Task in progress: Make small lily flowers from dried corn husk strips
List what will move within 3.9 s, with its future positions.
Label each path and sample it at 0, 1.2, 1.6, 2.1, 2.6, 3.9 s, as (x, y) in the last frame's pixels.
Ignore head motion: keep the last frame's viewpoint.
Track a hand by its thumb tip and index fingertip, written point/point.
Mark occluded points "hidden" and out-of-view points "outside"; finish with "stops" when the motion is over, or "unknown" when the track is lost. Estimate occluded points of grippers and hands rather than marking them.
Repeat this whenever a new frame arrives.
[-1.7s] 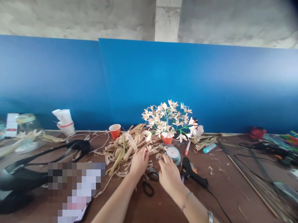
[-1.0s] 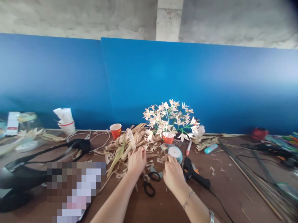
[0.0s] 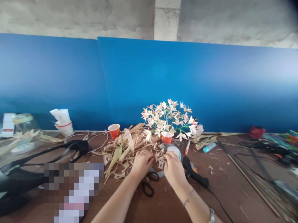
black hot glue gun: (191, 172) (191, 172) (191, 172) (191, 172) (191, 172) (165, 170)
small corn husk lily flower: hidden (155, 159) (156, 158) (154, 151) (153, 147) (152, 153)
left hand: (153, 158)/(155, 158) (154, 163)/(156, 163) (153, 160)/(155, 161) (152, 154)/(152, 154) (153, 149)/(153, 152) (152, 155)/(153, 159)
right hand: (169, 162)/(162, 156) (163, 162)/(159, 159) (164, 160)/(160, 156) (163, 169)/(157, 169) (162, 169)/(157, 168) (169, 170)/(165, 170)

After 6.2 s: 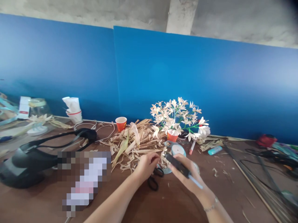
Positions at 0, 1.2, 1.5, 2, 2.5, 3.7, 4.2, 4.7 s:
small corn husk lily flower: (163, 155) (156, 148) (156, 148) (156, 148) (158, 151) stops
left hand: (159, 158)/(160, 161) (156, 151)/(155, 154) (156, 151)/(155, 154) (157, 151)/(155, 154) (158, 156)/(157, 159) (159, 159)/(159, 162) (159, 160)/(159, 162) (159, 154)/(159, 156)

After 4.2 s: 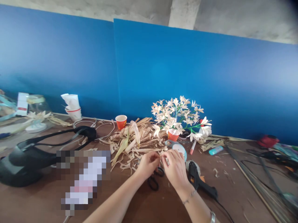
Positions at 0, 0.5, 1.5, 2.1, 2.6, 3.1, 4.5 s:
left hand: (159, 160)/(159, 162) (159, 154)/(159, 156) (160, 158)/(159, 159) (157, 157)/(158, 159) (161, 159)/(162, 160) (162, 160)/(162, 161) (160, 159)/(160, 162)
right hand: (165, 156)/(163, 159) (169, 153)/(169, 160) (164, 157)/(167, 164) (163, 162)/(165, 162) (162, 161)/(163, 165) (162, 160)/(162, 164) (166, 159)/(167, 165)

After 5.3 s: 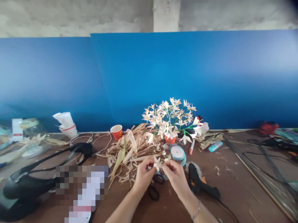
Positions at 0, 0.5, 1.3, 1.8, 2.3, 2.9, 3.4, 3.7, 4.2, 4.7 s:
right hand: (162, 164)/(164, 171) (163, 164)/(164, 171) (163, 166)/(164, 173) (165, 167)/(167, 173) (165, 167)/(167, 173) (166, 168)/(166, 172) (164, 167)/(165, 173) (162, 167)/(163, 173) (164, 171)/(161, 171) (162, 172)/(158, 173)

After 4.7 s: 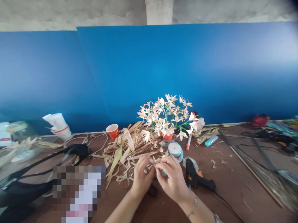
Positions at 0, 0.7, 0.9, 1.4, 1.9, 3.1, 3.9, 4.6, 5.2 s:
left hand: (154, 164)/(155, 166) (154, 164)/(155, 168) (154, 164)/(154, 168) (153, 163)/(153, 165) (154, 163)/(154, 165) (152, 161)/(153, 163) (150, 160)/(150, 161) (149, 156)/(150, 155) (144, 151)/(149, 148)
right hand: (160, 169)/(156, 170) (160, 169)/(156, 170) (159, 170)/(155, 172) (160, 169)/(156, 169) (158, 165)/(160, 172) (166, 157)/(165, 161) (180, 150)/(177, 156) (181, 149)/(180, 157) (176, 151)/(175, 157)

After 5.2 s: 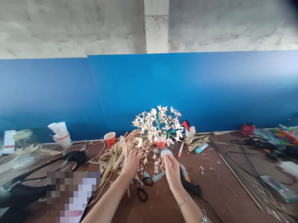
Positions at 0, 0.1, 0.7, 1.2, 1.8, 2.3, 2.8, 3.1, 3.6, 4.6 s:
left hand: (138, 158)/(143, 155) (141, 160)/(146, 158) (144, 166)/(146, 167) (147, 166)/(147, 164) (145, 161)/(146, 161) (151, 163)/(154, 159) (153, 167)/(155, 171) (153, 170)/(156, 174) (153, 171)/(152, 175) (153, 172)/(152, 175)
right hand: (165, 156)/(164, 162) (164, 157)/(163, 163) (175, 161)/(174, 167) (177, 147)/(177, 144) (180, 145)/(179, 148) (159, 163)/(158, 165) (153, 159)/(153, 164) stops

